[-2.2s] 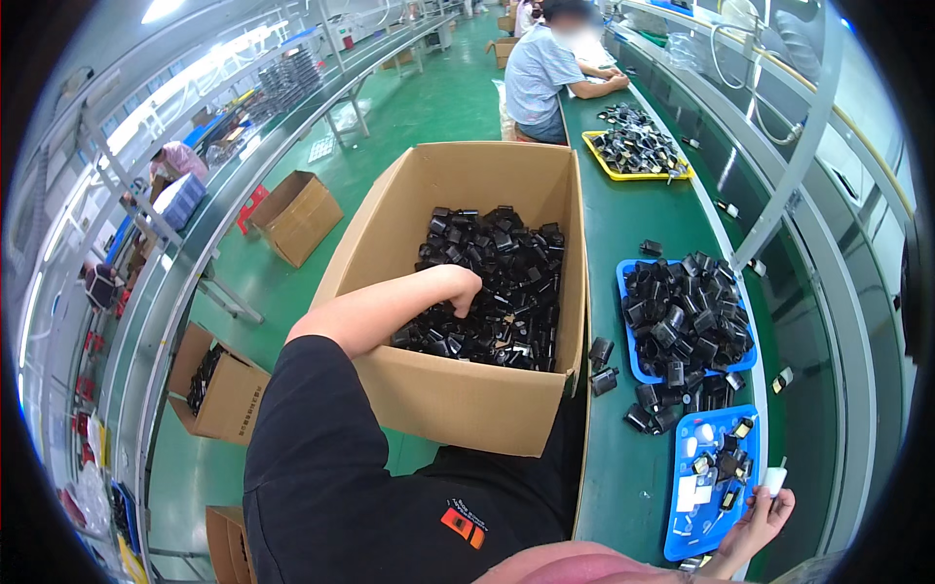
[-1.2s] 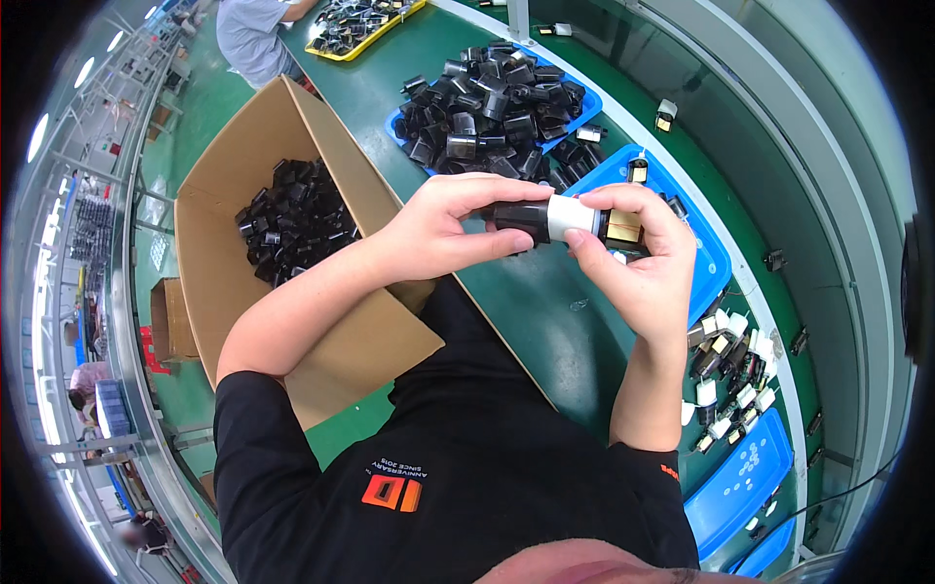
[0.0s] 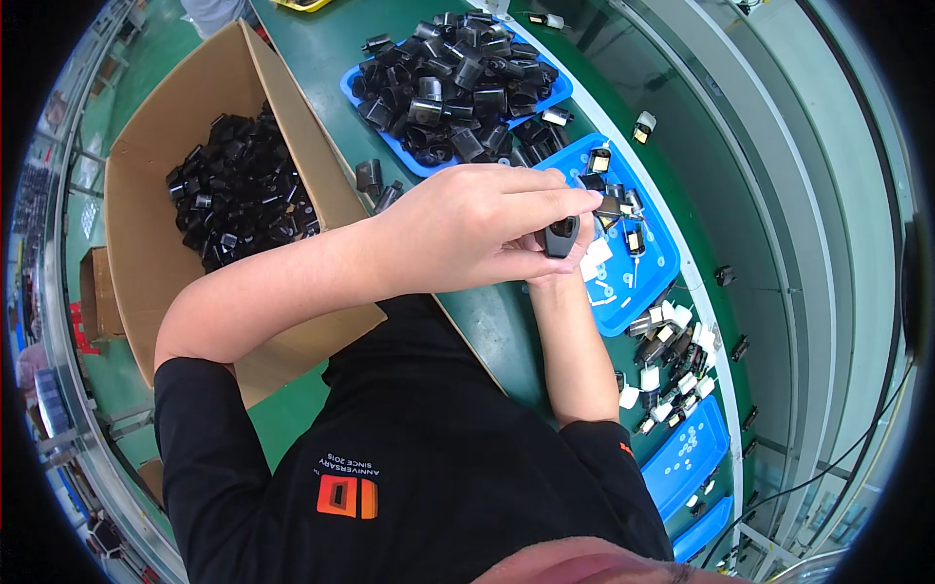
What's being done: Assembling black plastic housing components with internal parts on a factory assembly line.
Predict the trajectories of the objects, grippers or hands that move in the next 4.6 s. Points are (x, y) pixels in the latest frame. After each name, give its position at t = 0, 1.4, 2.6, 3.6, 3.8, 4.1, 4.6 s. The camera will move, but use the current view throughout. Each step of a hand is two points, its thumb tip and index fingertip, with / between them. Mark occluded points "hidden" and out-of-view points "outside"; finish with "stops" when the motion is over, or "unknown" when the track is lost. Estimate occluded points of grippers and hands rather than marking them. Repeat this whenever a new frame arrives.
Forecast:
black plastic housing: (560, 235) (562, 180) hidden hidden hidden hidden hidden
white and gold internal part: (644, 127) (644, 127) hidden (682, 173) (681, 167) (743, 194) (697, 268)
left hand: (558, 261)/(593, 202) (547, 239)/(530, 122) (122, 540)/(155, 439) (140, 345)/(271, 370) (73, 279)/(192, 346) (56, 179)/(118, 237) (317, 233)/(317, 220)
right hand: (576, 213)/(555, 193) (558, 215)/(538, 132) (691, 200)/(703, 189) (673, 170)/(689, 174) (671, 167)/(688, 168) (733, 194)/(724, 179) (695, 277)/(694, 248)

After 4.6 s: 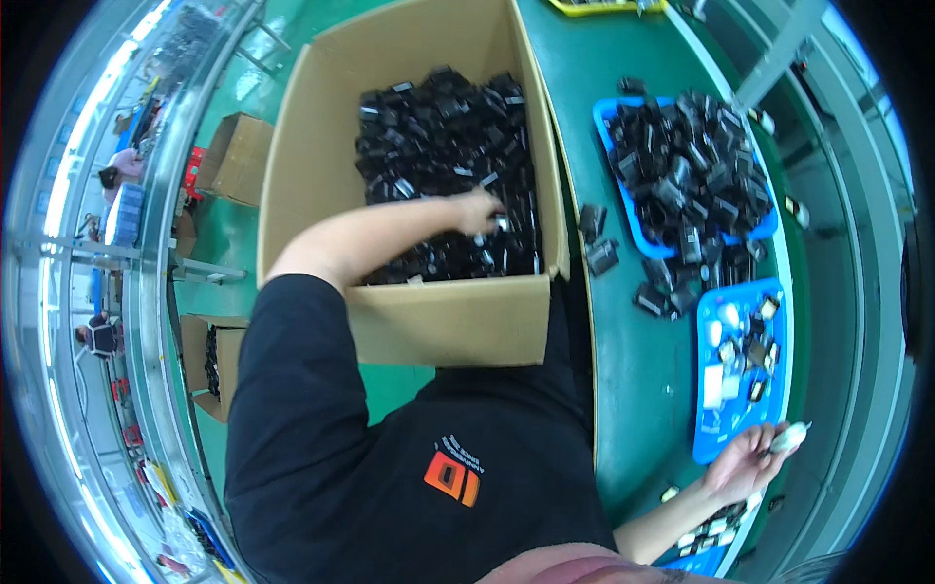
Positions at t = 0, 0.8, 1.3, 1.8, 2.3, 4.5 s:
black plastic housing: hidden hidden (510, 92) (749, 360) (742, 328) (750, 401)
white and gold internal part: (785, 441) (766, 365) (775, 361) (770, 391) (765, 355) hidden
left hand: (492, 229)/(497, 217) (480, 252)/(488, 241) (485, 128)/(501, 83) (712, 347)/(739, 327) (723, 320)/(741, 300) (730, 426)/(789, 393)
right hand: (780, 449)/(792, 425) (765, 380)/(787, 360) (763, 376)/(791, 363) (747, 388)/(800, 362) (745, 352)/(774, 335) (766, 386)/(763, 341)

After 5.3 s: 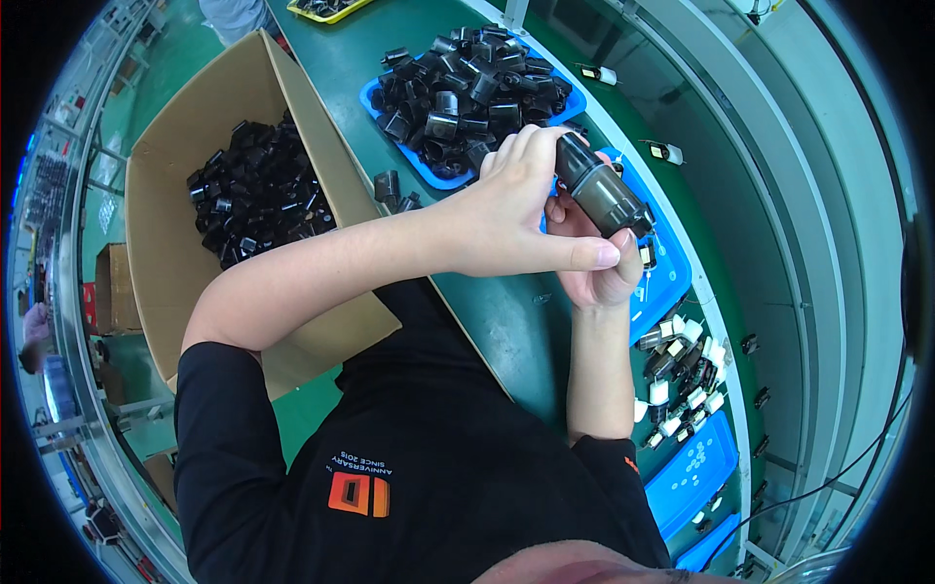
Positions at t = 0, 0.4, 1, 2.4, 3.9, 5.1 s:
black plastic housing: (612, 204) (607, 194) (736, 202) (727, 307) stops
black plastic housing: hidden hidden hidden (245, 136) (504, 176) (537, 241)
white and gold internal part: (666, 152) (666, 152) (666, 152) (723, 286) (579, 183) hidden
left hand: (598, 266)/(566, 145) (585, 254)/(565, 144) (277, 293)/(274, 268) (231, 131)/(248, 115) (510, 200)/(528, 157) (531, 266)/(570, 206)
right hand: (617, 242)/(588, 154) (601, 243)/(590, 161) (718, 216)/(722, 192) (695, 275)/(721, 250) (550, 198)/(582, 161) (551, 222)/(540, 188)

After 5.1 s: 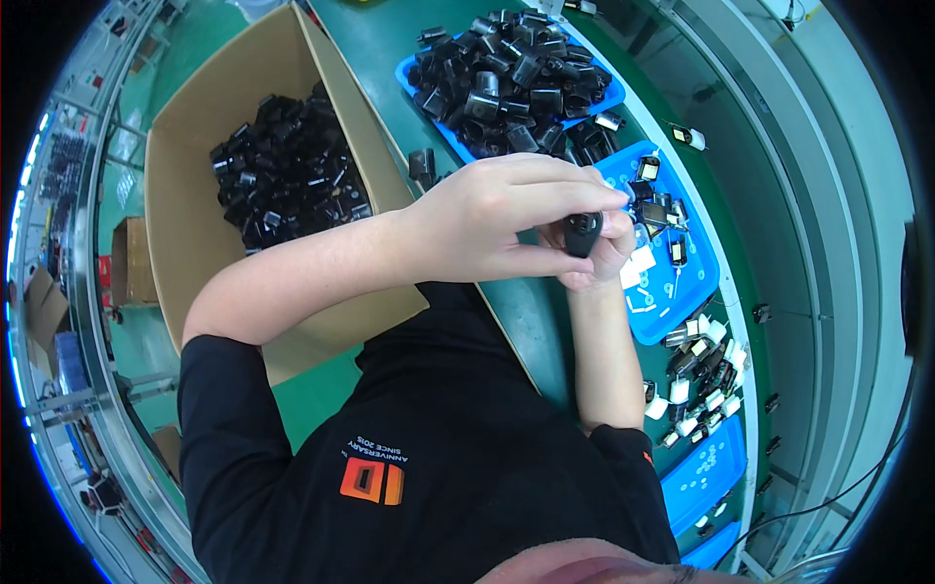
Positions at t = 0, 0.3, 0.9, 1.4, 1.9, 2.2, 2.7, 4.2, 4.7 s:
black plastic housing: (581, 232) (594, 250) (583, 242) (580, 196) (591, 195) (605, 178) (597, 188) (641, 206) (750, 264)
white and gold internal part: hidden hidden hidden hidden hidden (568, 148) (565, 151) (569, 181) hidden
left hand: (574, 257)/(620, 199) (583, 272)/(622, 215) (578, 267)/(610, 208) (565, 247)/(582, 106) (578, 225)/(580, 116) (555, 183)/(574, 105) (584, 236)/(570, 103) (556, 207)/(526, 185) (312, 132)/(315, 117)
right hand: (594, 214)/(584, 178) (612, 210)/(586, 201) (617, 230)/(575, 182) (580, 233)/(588, 149) (600, 236)/(588, 157) (637, 208)/(590, 145) (613, 221)/(575, 150) (580, 214)/(605, 173) (750, 266)/(757, 253)

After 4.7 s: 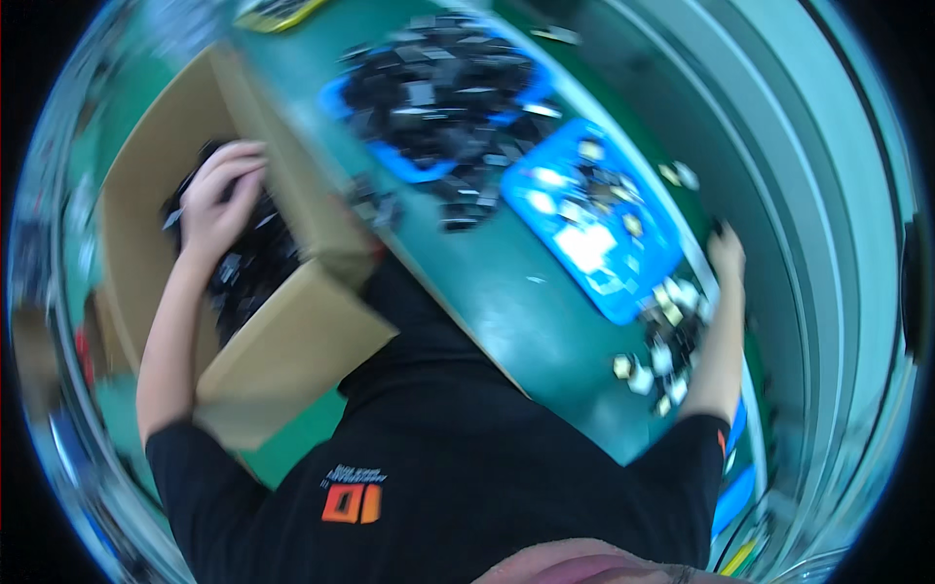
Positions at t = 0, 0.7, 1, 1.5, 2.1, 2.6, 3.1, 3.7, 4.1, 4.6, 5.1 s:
black plastic housing: (719, 229) (725, 248) (730, 264) (744, 323) stops
black plastic housing: hidden hidden hidden (247, 188) (498, 185) (475, 203) (471, 189) (491, 190) (491, 194) (524, 229) (554, 253)
white and gold internal part: (679, 175) (706, 168) (708, 185) (602, 144) (531, 166) (553, 164) (584, 192) (568, 190) (561, 194) hidden hidden
left hand: (256, 170)/(257, 155) (285, 270)/(273, 249) (283, 263)/(275, 242) (286, 195)/(294, 147) (494, 222)/(518, 173) (501, 222)/(517, 186) (487, 213)/(504, 162) (500, 216)/(514, 159) (499, 216)/(516, 163) (528, 260)/(559, 193) (555, 280)/(569, 212)
right hand: (719, 231)/(724, 217) (707, 161)/(716, 168) (726, 192)/(721, 179) (614, 169)/(622, 129) (546, 184)/(552, 146) (553, 175)/(571, 137) (573, 209)/(596, 171) (548, 202)/(570, 169) (543, 205)/(561, 171) (561, 213)/(542, 169) (578, 220)/(541, 197)

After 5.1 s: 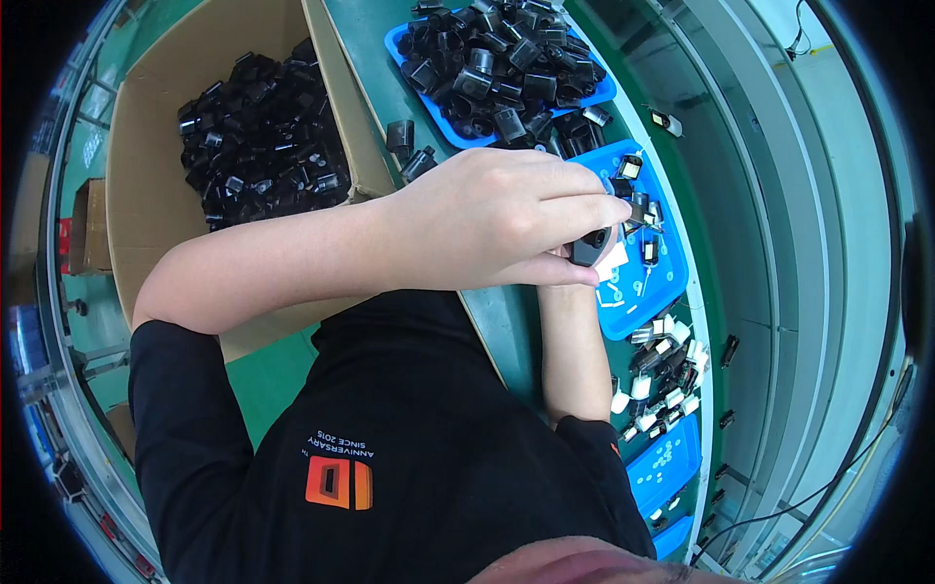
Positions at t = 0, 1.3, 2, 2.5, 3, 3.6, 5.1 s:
black plastic housing: (589, 245) (580, 182) (702, 177) hidden hidden (760, 304) (760, 304)
black plastic housing: hidden hidden hidden hidden (237, 111) (471, 130) (511, 168)
white and gold internal part: (666, 123) (666, 123) (666, 123) (722, 153) (860, 261) (578, 203) (553, 182)
left hand: (583, 271)/(615, 210) (552, 222)/(562, 113) (265, 255)/(261, 230) (284, 254)/(286, 241) (262, 116)/(258, 110) (456, 160)/(500, 104) (502, 201)/(538, 146)
right hand: (610, 223)/(579, 192) (563, 214)/(585, 138) (702, 175)/(708, 179) (697, 163)/(711, 154) (725, 262)/(728, 231) (579, 222)/(614, 192) (551, 189)/(562, 160)

